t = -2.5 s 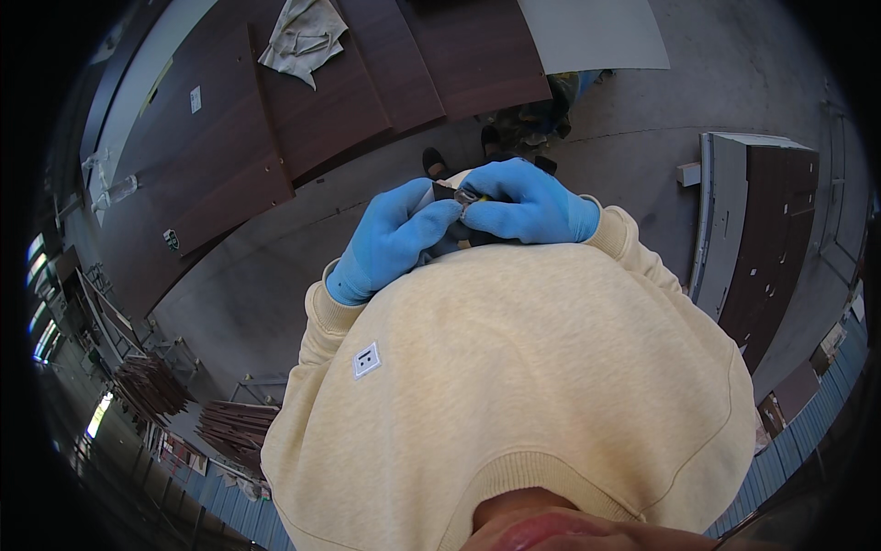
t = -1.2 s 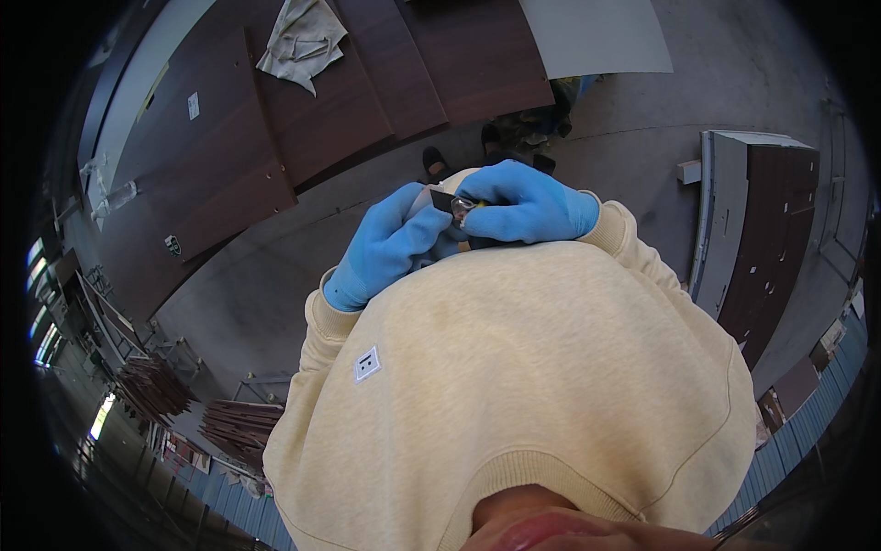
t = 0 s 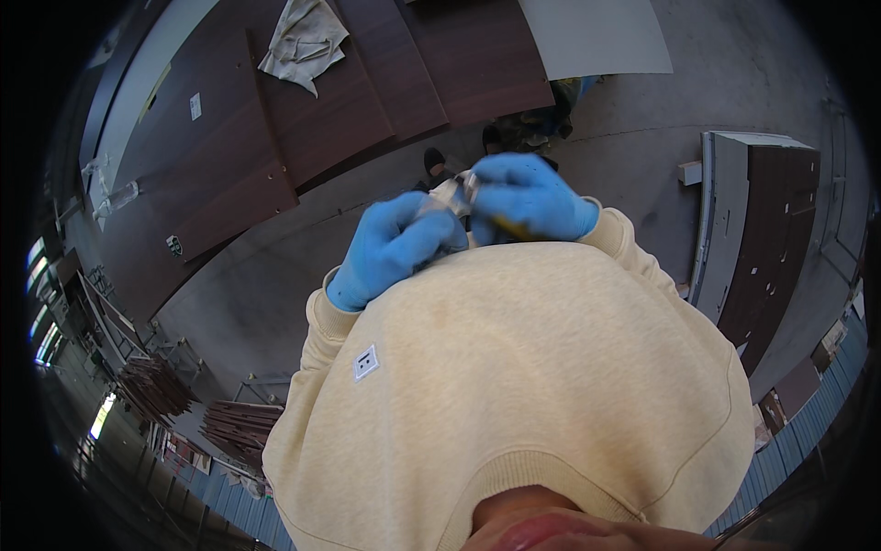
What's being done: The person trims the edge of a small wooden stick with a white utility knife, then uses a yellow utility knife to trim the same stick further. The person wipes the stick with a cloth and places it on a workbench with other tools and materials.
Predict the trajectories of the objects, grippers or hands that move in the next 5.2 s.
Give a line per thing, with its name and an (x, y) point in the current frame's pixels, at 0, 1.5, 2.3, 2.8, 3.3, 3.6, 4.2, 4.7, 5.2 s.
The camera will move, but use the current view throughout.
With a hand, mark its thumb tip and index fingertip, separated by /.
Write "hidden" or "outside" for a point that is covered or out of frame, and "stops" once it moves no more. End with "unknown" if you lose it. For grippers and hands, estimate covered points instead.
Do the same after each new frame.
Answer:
yellow utility knife: (482, 209) (459, 206) (460, 210) (467, 200) (464, 217) stops
left hand: (441, 230)/(453, 243) (415, 185)/(440, 174) (413, 188)/(451, 167) (427, 189)/(460, 169) (435, 212)/(466, 181) (445, 214)/(467, 181) (438, 203)/(460, 174) (438, 201)/(458, 175) (444, 209)/(462, 183)
right hand: (475, 180)/(461, 194) (458, 223)/(458, 227) (460, 229)/(461, 235) (466, 218)/(463, 224) (465, 236)/(467, 236) (463, 237)/(463, 237) (454, 227)/(458, 232) (456, 224)/(462, 232) (459, 229)/(467, 235)

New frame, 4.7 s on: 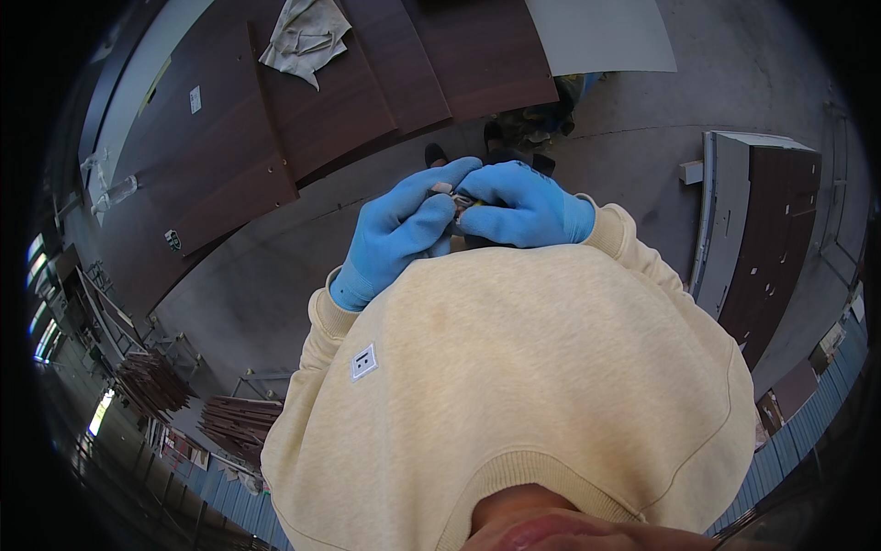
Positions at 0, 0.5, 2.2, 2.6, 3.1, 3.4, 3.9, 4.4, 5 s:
small flat wooden strip: (438, 190) (441, 195) (442, 199) (437, 201) (440, 198) (441, 201) (446, 207) (446, 207) (438, 206)
left hand: (443, 194)/(464, 168) (449, 202)/(467, 175) (451, 207)/(470, 178) (454, 209)/(464, 173) (453, 213)/(465, 172) (453, 214)/(468, 177) (456, 218)/(475, 186) (456, 218)/(474, 186) (451, 221)/(464, 200)

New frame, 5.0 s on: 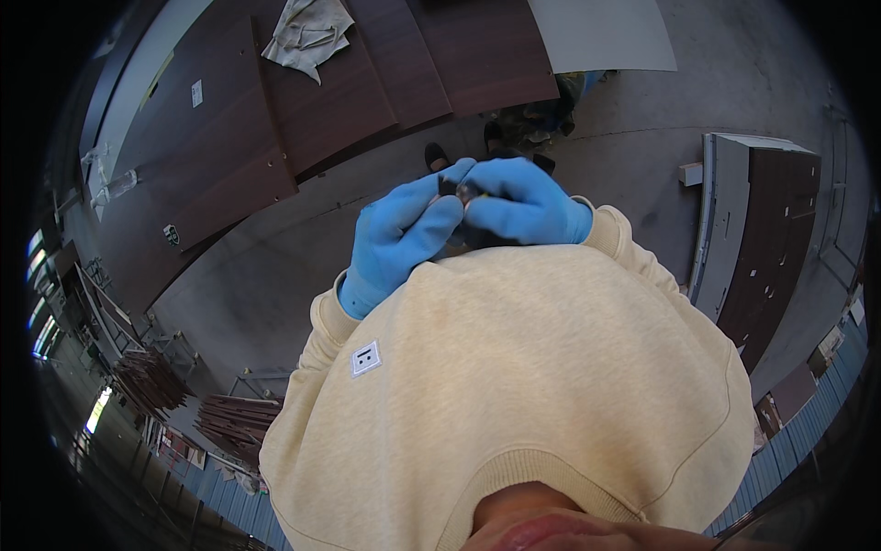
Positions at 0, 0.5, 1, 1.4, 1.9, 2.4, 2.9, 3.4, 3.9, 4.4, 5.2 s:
yellow utility knife: (468, 194) (464, 205) (466, 212) (471, 216) (471, 213) (466, 219) (467, 222) (467, 220) (466, 218) (463, 219) (461, 210)
small flat wooden strip: (438, 197) (440, 195) (442, 202) (447, 207) (438, 215) (443, 208) (444, 211) (446, 210) (446, 207) (441, 207) (439, 201)
right hand: (463, 214)/(466, 224) (464, 226)/(461, 233) (461, 229)/(461, 238) (465, 234)/(470, 240) (470, 232)/(467, 238) (461, 237)/(465, 245) (462, 240)/(461, 246) (463, 236)/(462, 245) (464, 236)/(462, 241) (456, 235)/(459, 242) (457, 228)/(458, 234)

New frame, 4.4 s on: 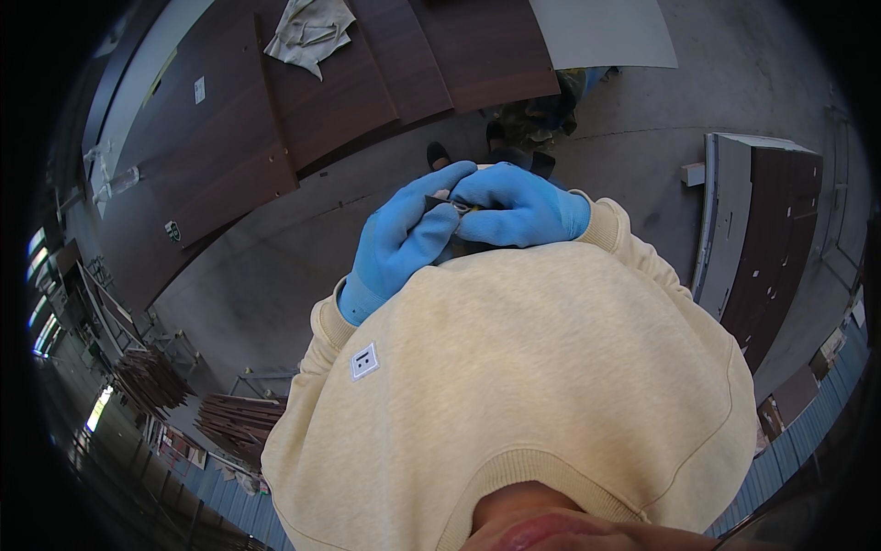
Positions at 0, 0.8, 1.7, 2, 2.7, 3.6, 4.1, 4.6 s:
yellow utility knife: (463, 209) (460, 200) (452, 194) (449, 193) (450, 190) (474, 157) (510, 140) (485, 142)
small flat wooden strip: (440, 196) (438, 189) (425, 181) (422, 180) (417, 181) (419, 165) (416, 162) (450, 158)
left hand: (450, 209)/(465, 174) (448, 203)/(463, 167) (435, 194)/(452, 160) (430, 195)/(447, 163) (432, 193)/(444, 159) (416, 171)/(402, 120) (420, 169)/(393, 132) (444, 174)/(440, 139)
right hand: (456, 224)/(458, 232) (456, 218)/(458, 225) (448, 211)/(447, 219) (443, 207)/(444, 215) (445, 206)/(447, 212) (447, 164)/(446, 169) (461, 154)/(467, 152) (445, 148)/(454, 155)

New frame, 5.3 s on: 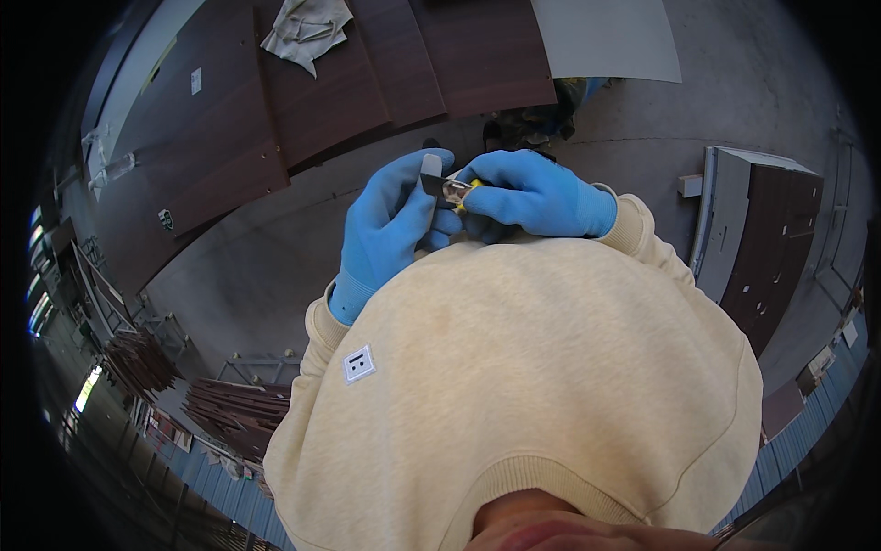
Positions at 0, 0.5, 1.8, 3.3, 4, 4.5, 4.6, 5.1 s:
yellow utility knife: (465, 191) (464, 192) (461, 199) (471, 192) (454, 194) (454, 201) (455, 202) (455, 210)
small flat wooden strip: (431, 174) (433, 173) (431, 176) (432, 202) (429, 177) (430, 182) (430, 183) (428, 193)
left hand: (425, 189)/(434, 159) (424, 193)/(439, 158) (425, 188)/(438, 167) (423, 206)/(426, 183) (423, 200)/(439, 165) (419, 207)/(439, 173) (419, 207)/(437, 175) (419, 216)/(439, 183)
right hand: (465, 198)/(465, 204) (461, 193)/(461, 205) (456, 201)/(454, 213) (462, 188)/(456, 206) (451, 194)/(451, 212) (451, 199)/(452, 219) (452, 201)/(452, 221) (452, 214)/(466, 229)

